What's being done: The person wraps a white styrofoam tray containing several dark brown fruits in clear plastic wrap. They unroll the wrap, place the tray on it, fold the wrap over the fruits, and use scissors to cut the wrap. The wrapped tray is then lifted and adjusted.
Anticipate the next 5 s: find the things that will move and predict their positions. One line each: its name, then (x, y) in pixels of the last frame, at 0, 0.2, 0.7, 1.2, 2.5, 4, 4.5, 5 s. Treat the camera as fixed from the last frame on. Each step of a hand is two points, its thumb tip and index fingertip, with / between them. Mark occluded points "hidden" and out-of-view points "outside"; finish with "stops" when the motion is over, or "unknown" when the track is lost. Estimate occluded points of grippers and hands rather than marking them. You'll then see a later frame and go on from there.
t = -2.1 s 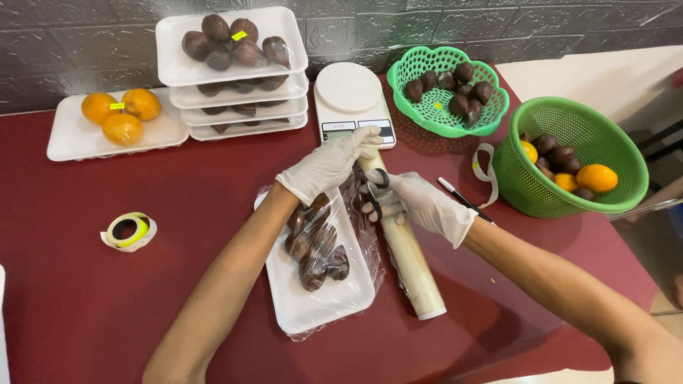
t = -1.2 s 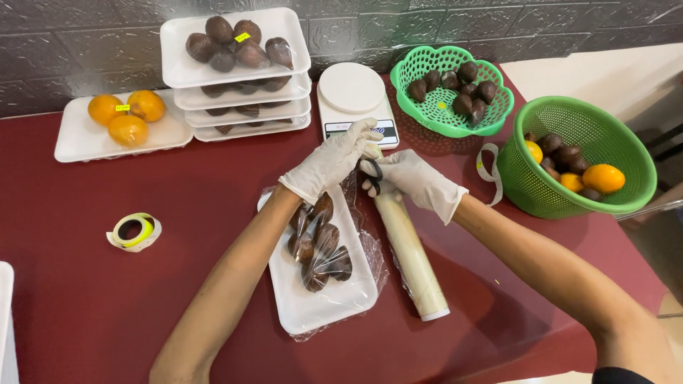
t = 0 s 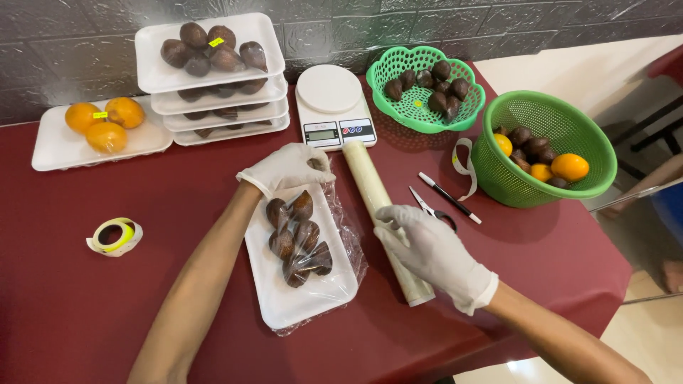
left hand: (334, 176)/(329, 172) (334, 175)/(332, 171) (329, 171)/(326, 167) (325, 198)/(332, 188) (316, 181)/(316, 174) (301, 181)/(299, 174) (277, 186)/(276, 185) (252, 214)/(249, 208)
right hand: (381, 235)/(380, 215) (351, 216)/(349, 186) (333, 214)/(329, 177) (331, 210)/(329, 199) (358, 235)/(355, 221) (391, 220)/(389, 195) (350, 247)/(349, 244) (353, 246)/(348, 237)

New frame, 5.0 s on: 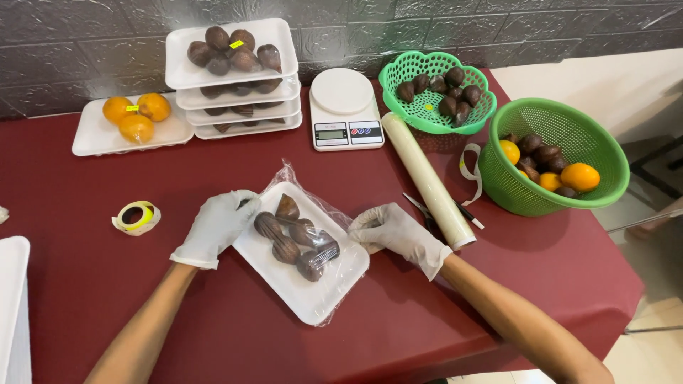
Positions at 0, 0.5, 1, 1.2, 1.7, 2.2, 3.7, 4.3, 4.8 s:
white foam tray of brown fruits with clear wrap: (298, 247) (288, 246) (283, 237) (283, 237) (291, 237) (292, 239) (304, 226) (307, 228) (309, 232)
left hand: (260, 206)/(258, 201) (227, 209)/(239, 209) (216, 213)/(228, 216) (216, 211)/(229, 214) (223, 212)/(235, 216) (222, 219)/(233, 223) (243, 232)/(249, 213) (246, 245)/(248, 221) (252, 277)/(240, 230)
right hand: (350, 241)/(347, 233) (343, 216)/(336, 211) (334, 202)/(331, 197) (338, 196)/(335, 191) (346, 198)/(344, 205) (339, 208)/(351, 220) (374, 174)/(340, 182) (364, 178)/(347, 195) (362, 186)/(359, 176)

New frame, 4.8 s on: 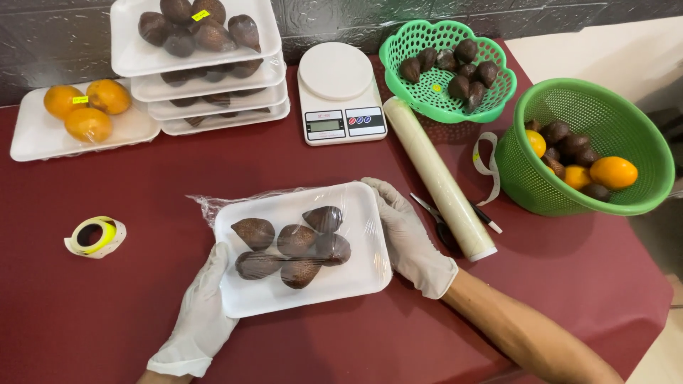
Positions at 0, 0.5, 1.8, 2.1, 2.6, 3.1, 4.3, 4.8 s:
white foam tray of brown fruits with clear wrap: (302, 247) (301, 246) (286, 238) (284, 238) (289, 239) (299, 254) (297, 239) (309, 237)
left hand: (239, 296)/(221, 245) (240, 281)/(231, 241) (219, 255)/(242, 245) (206, 247)/(249, 252) (254, 298)/(218, 238) (234, 249)/(237, 211) (232, 244)/(250, 223) (241, 253)/(272, 238)
right hand: (364, 196)/(359, 181) (368, 195)/(351, 191) (359, 201)/(352, 183) (356, 205)/(322, 184) (367, 199)/(343, 177) (363, 198)/(342, 187) (384, 179)/(349, 184) (375, 182)/(340, 175)

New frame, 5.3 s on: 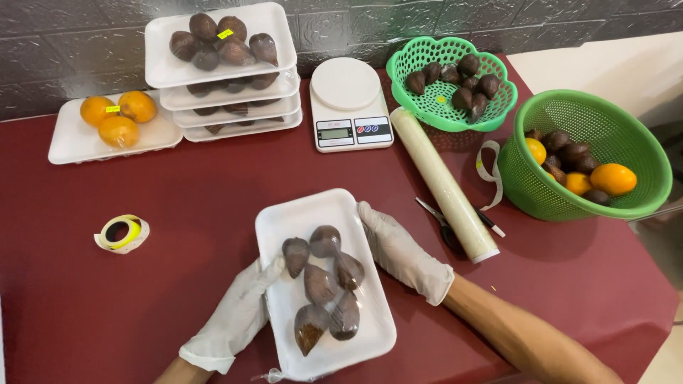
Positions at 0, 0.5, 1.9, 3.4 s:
white foam tray of brown fruits with clear wrap: (323, 283) (270, 222) (280, 225) (294, 227)
left hand: (278, 257)/(299, 251) (233, 238)/(239, 206) (203, 237)/(237, 209) (258, 290)/(224, 235)
right hand: (363, 202)/(326, 205) (347, 222)/(344, 227) (353, 218)/(335, 213) (373, 211)/(350, 189)

